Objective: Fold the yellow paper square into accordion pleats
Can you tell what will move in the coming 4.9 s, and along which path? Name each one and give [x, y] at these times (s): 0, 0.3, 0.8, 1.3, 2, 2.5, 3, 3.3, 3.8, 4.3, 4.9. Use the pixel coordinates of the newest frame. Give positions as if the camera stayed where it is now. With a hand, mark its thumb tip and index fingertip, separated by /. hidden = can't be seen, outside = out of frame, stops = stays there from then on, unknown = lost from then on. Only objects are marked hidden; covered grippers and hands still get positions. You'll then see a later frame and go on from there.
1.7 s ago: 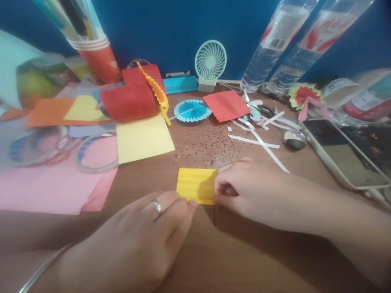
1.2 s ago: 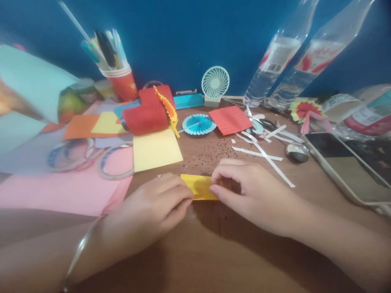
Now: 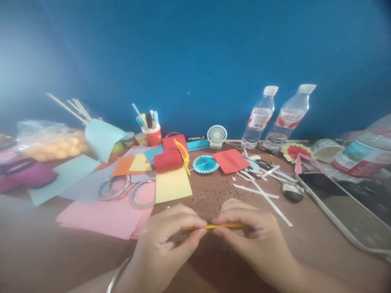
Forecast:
yellow paper square: [211, 227] [211, 229] [211, 231] [207, 229] [207, 232] [204, 229] [203, 227] [207, 223] [207, 225] [210, 227] [212, 238]
left hand: [198, 228]/[209, 231] [196, 230]/[206, 232] [203, 231]/[208, 237] [198, 224]/[201, 232] [196, 227]/[200, 236] [193, 221]/[198, 228] [195, 216]/[196, 224] [195, 212]/[197, 217] [197, 216]/[201, 217] [205, 221]/[207, 225] [205, 216]/[206, 220]
right hand: [215, 226]/[212, 227] [215, 228]/[214, 231] [213, 230]/[211, 237] [215, 227]/[213, 230] [215, 228]/[211, 232] [217, 220]/[213, 222] [221, 207]/[212, 210] [220, 210]/[216, 215] [215, 214]/[209, 216] [215, 220]/[213, 226] [212, 217]/[209, 222]

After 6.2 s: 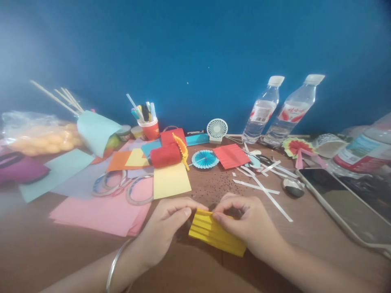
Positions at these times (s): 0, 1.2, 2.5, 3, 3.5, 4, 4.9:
yellow paper square: [216, 233] [211, 228] [209, 221] [207, 221] [205, 234] [200, 236] [210, 201]
left hand: [195, 209]/[208, 211] [195, 217]/[203, 222] [193, 207]/[207, 214] [187, 210]/[196, 217] [193, 209]/[203, 207] [194, 214]/[202, 215] [193, 215]/[200, 214]
right hand: [216, 214]/[213, 221] [222, 211]/[220, 217] [222, 205]/[218, 210] [223, 206]/[219, 210] [220, 217]/[206, 224] [217, 239]/[210, 241] [214, 215]/[219, 219]

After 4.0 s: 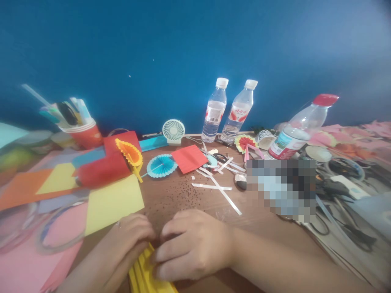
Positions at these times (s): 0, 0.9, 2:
yellow paper square: [147, 275] [165, 220] [167, 227]
left hand: [145, 245]/[155, 242] [143, 246]/[153, 240] [145, 265]/[157, 264]
right hand: [164, 277]/[159, 277] [169, 237]/[175, 239] [171, 245]/[172, 250]

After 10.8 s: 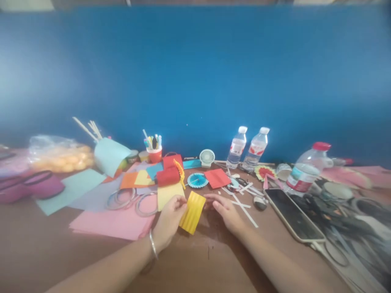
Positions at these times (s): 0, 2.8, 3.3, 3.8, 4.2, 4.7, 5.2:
yellow paper square: [193, 212] [198, 197] [198, 197] hidden hidden hidden hidden
smartphone with charging cable: [292, 214] hidden [278, 197] [202, 209] [205, 215] [209, 218] [208, 218]

